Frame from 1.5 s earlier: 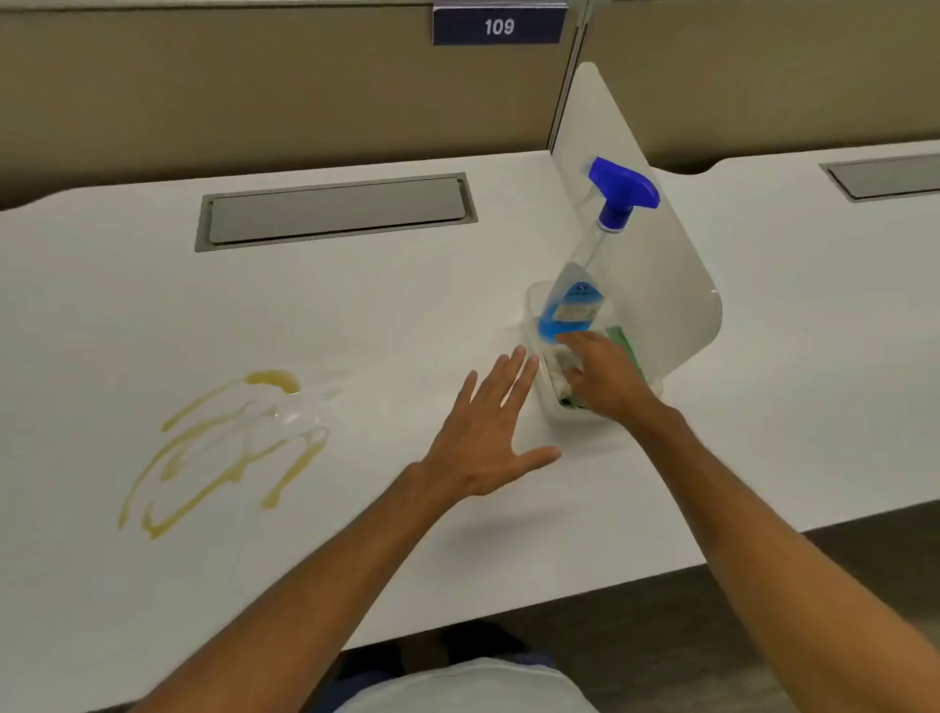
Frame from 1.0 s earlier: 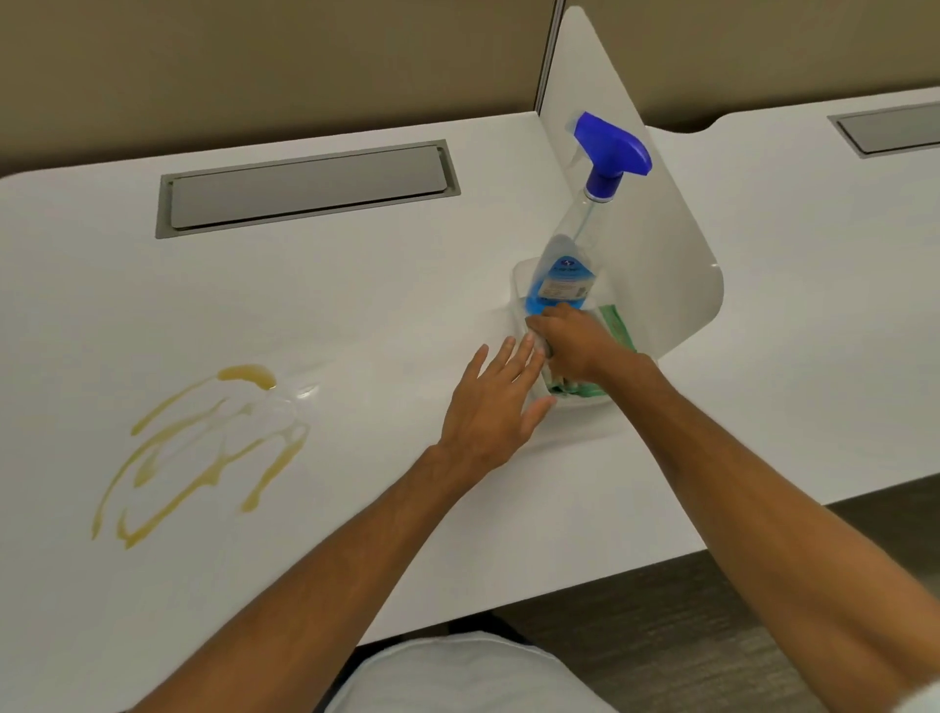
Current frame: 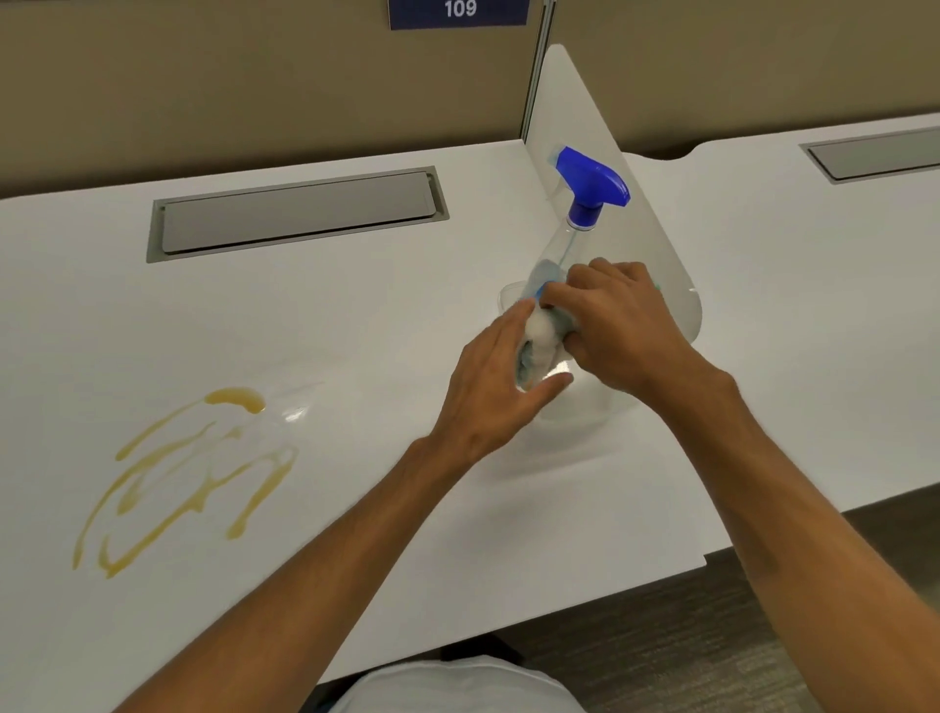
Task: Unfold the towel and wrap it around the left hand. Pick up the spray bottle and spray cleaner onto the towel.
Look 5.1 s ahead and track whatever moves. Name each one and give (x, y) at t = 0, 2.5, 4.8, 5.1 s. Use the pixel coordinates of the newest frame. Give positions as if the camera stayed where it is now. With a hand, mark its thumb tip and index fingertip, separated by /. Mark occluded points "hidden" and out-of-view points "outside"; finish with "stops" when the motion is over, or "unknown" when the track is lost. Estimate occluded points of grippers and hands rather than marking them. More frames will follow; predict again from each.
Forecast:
green and yellow striped towel: (540, 341) (412, 371) (306, 388) (299, 392)
clear spray bottle with blue trigger head: (560, 256) (560, 256) (480, 467) (486, 475)
left hand: (569, 369)/(530, 302) (394, 283)/(434, 295) (274, 271)/(313, 285) (267, 271)/(311, 285)
right hand: (547, 337)/(541, 299) (540, 296)/(576, 266) (395, 379)/(420, 367) (391, 386)/(422, 370)

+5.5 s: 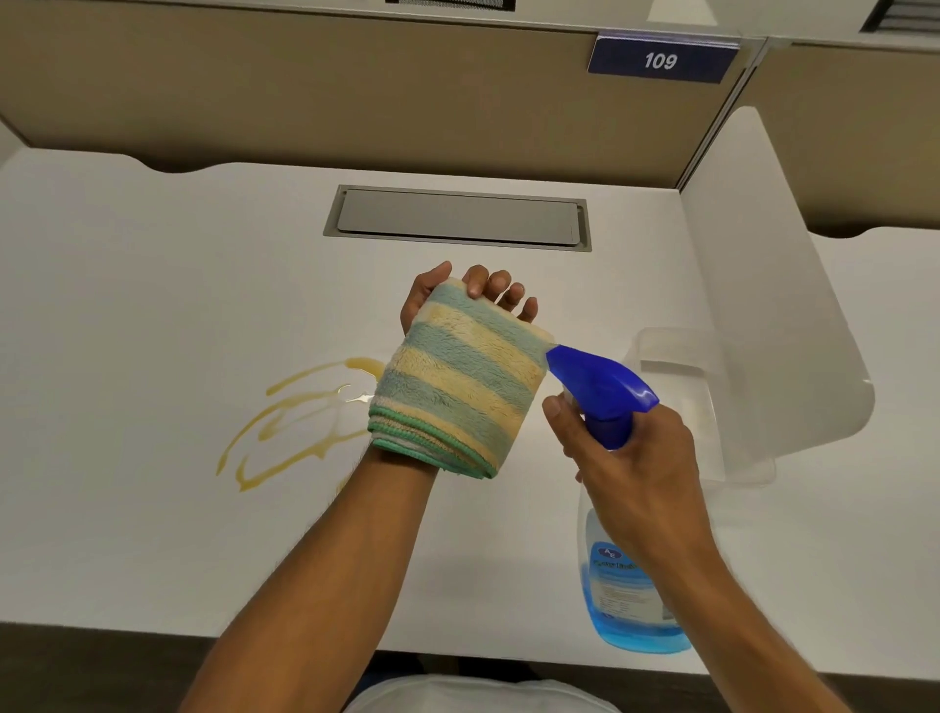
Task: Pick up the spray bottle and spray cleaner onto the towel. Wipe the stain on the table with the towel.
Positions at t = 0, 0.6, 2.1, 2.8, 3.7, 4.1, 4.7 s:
green and yellow striped towel: (460, 381) (446, 376) (437, 412) (432, 408) (354, 419) (352, 437) (413, 335)
clear spray bottle with blue trigger head: (623, 512) (590, 545) (600, 346) (589, 338) (597, 351) stops
left hand: (463, 265)/(492, 297) (445, 267)/(474, 297) (439, 298)/(456, 324) (432, 296)/(450, 320) (344, 313)/(368, 324) (311, 363)/(335, 372) (197, 405)/(180, 375)
right hand: (565, 405)/(585, 384) (510, 452)/(526, 429) (586, 303)/(614, 279) (574, 297)/(605, 272) (401, 417)/(379, 406) (373, 411)/(360, 397) (410, 345)/(422, 325)

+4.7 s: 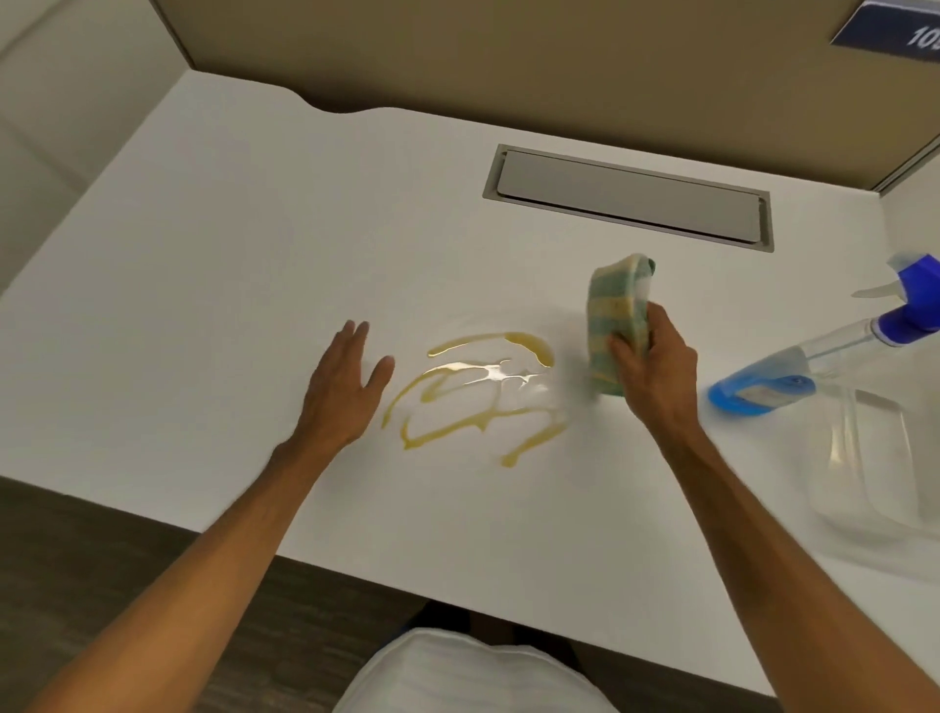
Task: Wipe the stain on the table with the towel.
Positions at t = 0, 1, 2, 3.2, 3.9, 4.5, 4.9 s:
green and yellow striped towel: (617, 323) (473, 303) (550, 336) (548, 346) (460, 376) (476, 355) (546, 462)
left hand: (386, 360)/(363, 326) (341, 409)/(327, 368) (346, 404)/(328, 366) (333, 403)/(325, 366) stops
right hand: (614, 334)/(626, 314) (442, 326)/(450, 290) (539, 339)/(558, 309) (540, 349)/(546, 314) (437, 377)/(445, 339) (474, 359)/(474, 323) (537, 467)/(553, 424)

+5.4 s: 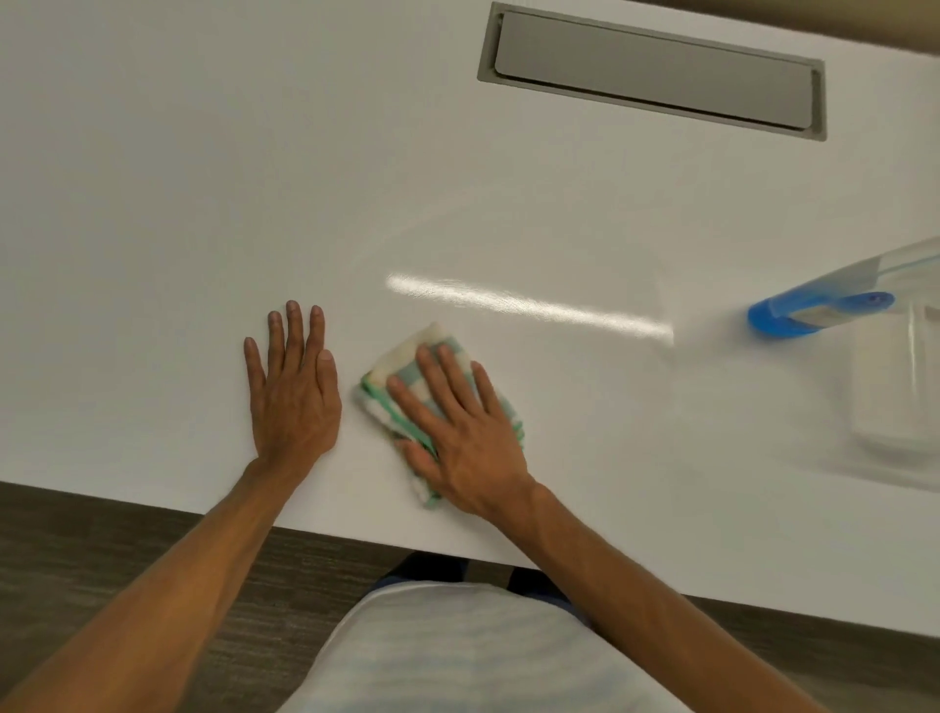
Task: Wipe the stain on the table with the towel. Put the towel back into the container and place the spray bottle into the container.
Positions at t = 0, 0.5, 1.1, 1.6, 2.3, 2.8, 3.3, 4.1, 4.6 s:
green and yellow striped towel: (436, 412) (600, 308) (418, 266) (497, 412) (459, 283) (475, 424) (552, 430) (649, 463) outside
left hand: (322, 355)/(306, 312) (323, 357)/(305, 312) (324, 357)/(306, 312) (322, 357)/(305, 313) (324, 357)/(307, 313) (337, 352)/(314, 306) (481, 396)/(451, 328) (493, 401)/(473, 381) (647, 402)/(619, 374)
right hand: (409, 437)/(405, 378) (585, 335)/(595, 287) (410, 305)/(405, 257) (491, 446)/(474, 394) (439, 319)/(441, 266) (456, 446)/(422, 397) (529, 432)/(533, 356) (594, 408)/(618, 385) (763, 397)/(784, 377)

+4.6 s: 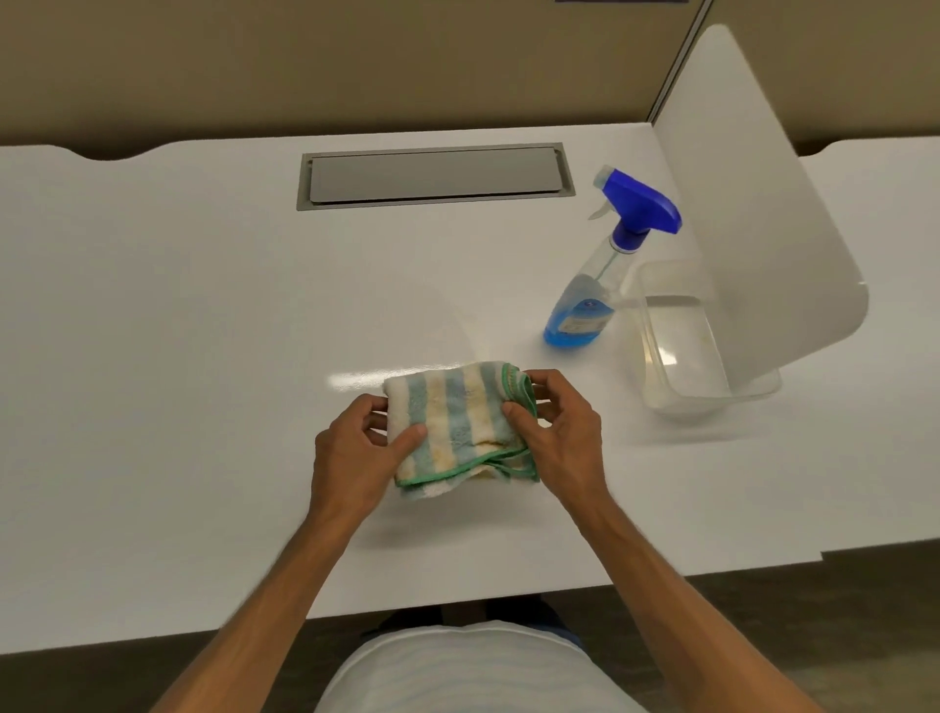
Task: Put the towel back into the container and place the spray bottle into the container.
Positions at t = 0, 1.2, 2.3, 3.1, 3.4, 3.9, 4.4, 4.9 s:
green and yellow striped towel: (460, 426) (779, 321) (739, 349) (794, 333) (781, 334) stops
clear spray bottle with blue trigger head: (602, 276) (602, 276) (602, 276) (602, 276) (593, 282) (647, 226) (724, 214) (708, 245)
left hand: (424, 428)/(400, 412) (717, 342)/(682, 278) (677, 373)/(672, 328) (604, 321)/(588, 306) (598, 313)/(565, 274) (649, 266)/(618, 226) (727, 248)/(694, 217) (708, 272)/(676, 249)
right hand: (509, 400)/(518, 380) (766, 332)/(766, 292) (688, 363)/(715, 316) (677, 317)/(685, 285) (607, 305)/(616, 263) (660, 262)/(666, 227) (735, 246)/(749, 211) (717, 267)/(727, 246)

